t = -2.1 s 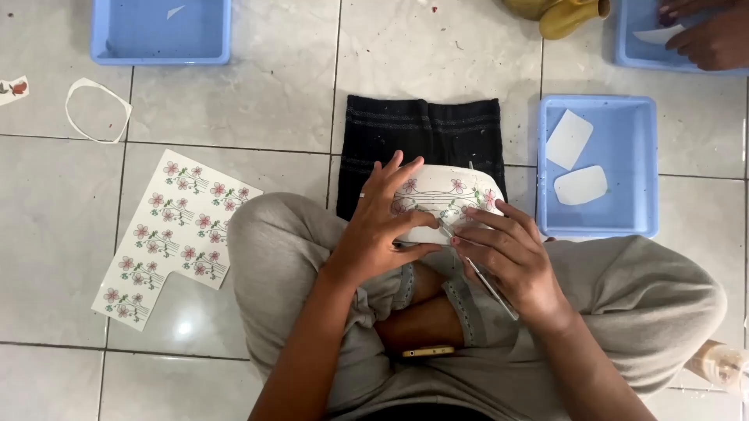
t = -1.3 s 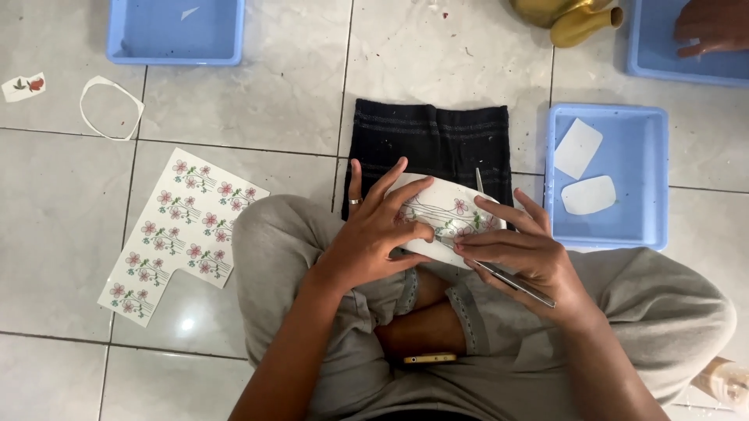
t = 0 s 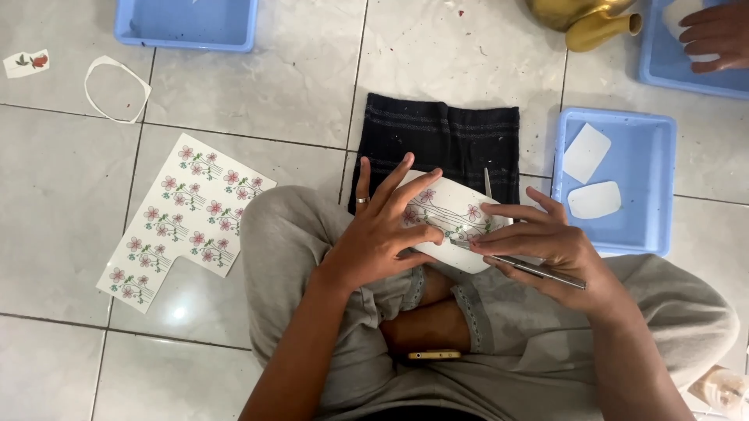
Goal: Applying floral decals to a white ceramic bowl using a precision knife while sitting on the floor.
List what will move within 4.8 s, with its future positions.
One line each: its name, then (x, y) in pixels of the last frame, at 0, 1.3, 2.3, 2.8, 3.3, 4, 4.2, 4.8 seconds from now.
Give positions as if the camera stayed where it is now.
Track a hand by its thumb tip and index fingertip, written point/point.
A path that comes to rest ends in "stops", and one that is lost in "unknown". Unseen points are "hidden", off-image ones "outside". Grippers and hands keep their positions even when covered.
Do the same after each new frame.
white ceramic bowl with floral decals: (452, 221) (464, 207) (459, 209) stops
metal precision knife: (521, 263) (516, 270) (516, 285) (554, 255) (545, 255) (548, 248) stops
left hand: (431, 255)/(433, 239) (448, 249)/(459, 225) (451, 248)/(465, 221) (455, 249)/(467, 226) (457, 249)/(467, 228) (456, 250)/(469, 226) stops
right hand: (498, 277)/(479, 256) (484, 253)/(493, 235) (494, 255)/(497, 245) (516, 235)/(521, 236) (506, 240)/(511, 240) (508, 236)/(514, 236) stops

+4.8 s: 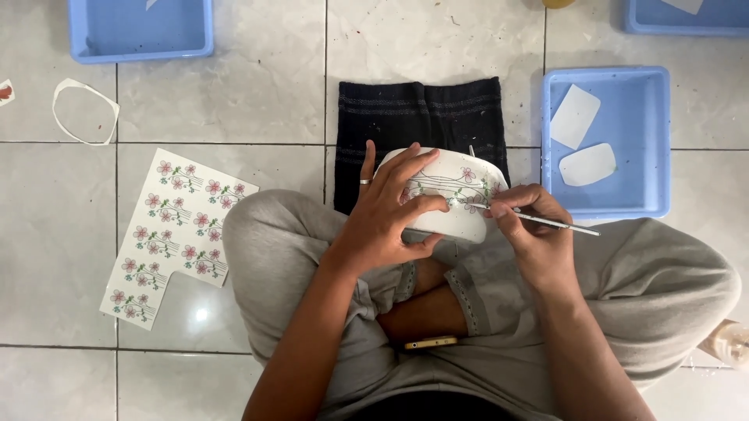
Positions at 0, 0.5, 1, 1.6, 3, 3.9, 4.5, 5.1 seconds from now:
metal precision knife: (534, 219) (484, 257) (471, 258) (483, 256) (522, 227) (516, 234) (479, 258) (462, 255)
right hand: (494, 207)/(498, 210) (462, 213)/(471, 212) (455, 222)/(461, 225) (457, 226)/(464, 229) (474, 221)/(482, 207) (472, 219)/(481, 210) (460, 221)/(469, 228) (455, 217)/(465, 231)

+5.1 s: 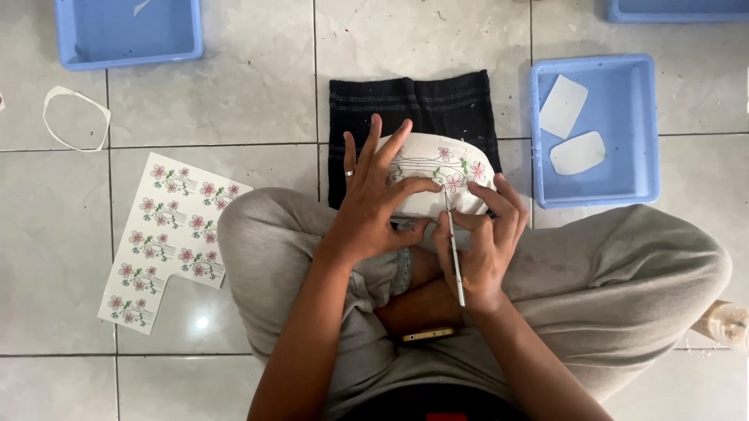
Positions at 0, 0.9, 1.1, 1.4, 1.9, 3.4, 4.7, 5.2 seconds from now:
metal precision knife: (453, 246) (466, 241) (468, 242) (469, 241) (478, 242) (478, 238) (458, 243) (455, 244)
left hand: (429, 216)/(439, 185) (416, 217)/(424, 186) (413, 219)/(421, 190) (410, 220)/(417, 193) (405, 220)/(413, 195) (423, 216)/(424, 163) (424, 216)/(432, 175) (421, 217)/(430, 173)
right hand: (445, 207)/(455, 222) (440, 215)/(450, 215) (439, 218)/(450, 213) (440, 221)/(449, 216) (442, 225)/(451, 220) (448, 208)/(455, 201) (433, 212)/(441, 204) (432, 212)/(439, 205)

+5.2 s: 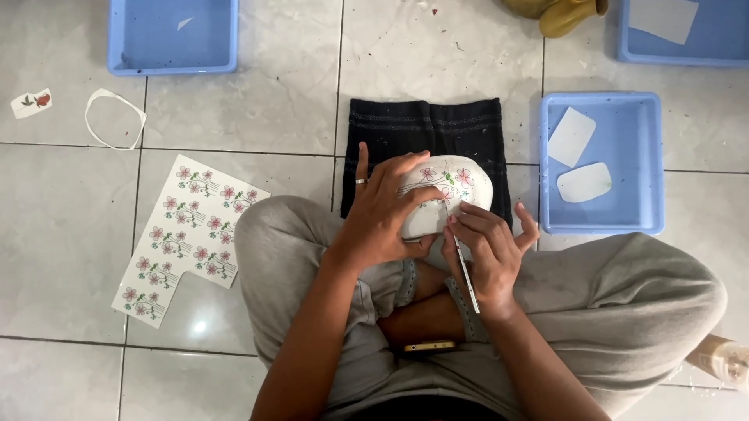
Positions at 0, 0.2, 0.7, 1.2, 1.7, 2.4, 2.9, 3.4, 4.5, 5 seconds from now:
white ceramic bowl with floral decals: (435, 198) (436, 197) (435, 198) (433, 201) (432, 207) (439, 204) (450, 200) stops
metal precision knife: (462, 260) (461, 259) (458, 260) (462, 264) (470, 269) (490, 275) (496, 252) (493, 249) (481, 255) (473, 257)
left hand: (431, 233)/(442, 192) (431, 234)/(441, 193) (428, 233)/(437, 193) (421, 239)/(431, 197) (411, 245)/(430, 203) (429, 240)/(439, 199) (464, 232)/(456, 194) (462, 232)/(456, 193) (461, 225)/(459, 194) (462, 222)/(460, 196)
right hand: (442, 228)/(449, 222) (440, 229)/(448, 224) (439, 233)/(444, 230) (441, 238)/(441, 233) (442, 246)/(442, 241) (461, 243)/(466, 237) (476, 220)/(483, 214) (472, 221)/(479, 215) (467, 224)/(475, 217) (465, 224)/(474, 221)

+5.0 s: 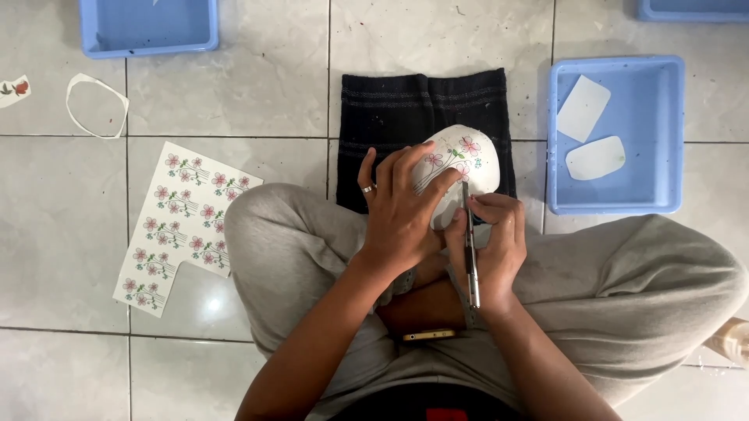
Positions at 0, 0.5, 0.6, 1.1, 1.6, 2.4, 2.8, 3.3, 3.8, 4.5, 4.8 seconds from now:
white ceramic bowl with floral decals: (451, 177) (448, 177) (447, 178) (447, 178) (448, 176) (449, 185) (445, 185) (440, 187) stops
metal precision knife: (470, 243) (481, 245) (481, 242) (482, 243) (479, 244) (466, 257) (461, 260) (457, 271) (451, 274) (440, 271) (441, 270)
left hand: (459, 203)/(457, 175) (459, 211)/(454, 173) (459, 212)/(454, 172) (457, 214)/(454, 172) (457, 213)/(453, 173) (456, 222)/(455, 171) (455, 221)/(450, 167) (454, 223)/(445, 167) (452, 227)/(444, 168) (451, 231)/(445, 169) (455, 234)/(444, 168)
right hand: (462, 207)/(472, 204) (468, 210)/(478, 203) (468, 207)/(478, 199) (468, 206)/(474, 201) (462, 210)/(472, 201) (447, 223)/(455, 215) (443, 227)/(449, 220) (438, 233)/(443, 226) (431, 235)/(439, 228) (423, 233)/(428, 225) (424, 235)/(428, 227)

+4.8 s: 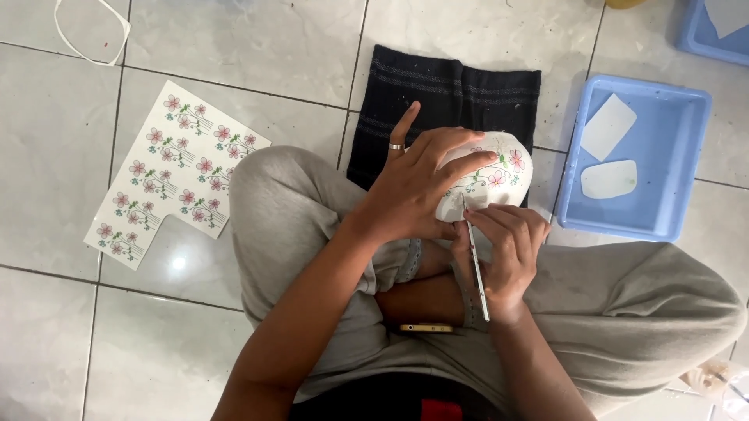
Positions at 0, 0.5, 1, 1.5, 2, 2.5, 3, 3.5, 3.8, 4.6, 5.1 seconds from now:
white ceramic bowl with floral decals: (477, 177) (475, 178) (471, 177) (466, 172) (479, 184) (490, 185) (488, 184) (488, 186) (488, 185) (489, 185) (482, 178)
metal precision knife: (475, 258) (475, 268) (485, 275) (530, 273) (532, 268) (509, 281) (506, 277) (511, 274) (510, 271) (519, 267) (539, 264)
left hand: (486, 224)/(492, 154) (482, 222)/(494, 156) (493, 222)/(514, 154) (487, 220)/(474, 159) (489, 231)/(472, 145) (492, 227)/(481, 152) (492, 225)/(480, 152) (490, 225)/(479, 155) (490, 224)/(479, 154) (491, 224)/(481, 153) (495, 223)/(501, 180)
right hand: (461, 221)/(467, 213) (461, 231)/(468, 222) (474, 238)/(483, 227) (512, 241)/(523, 233) (510, 239)/(520, 226) (496, 238)/(504, 227) (491, 241)/(498, 228) (494, 242)/(502, 228) (494, 242)/(502, 227) (507, 236)/(515, 224) (530, 235)/(539, 221)

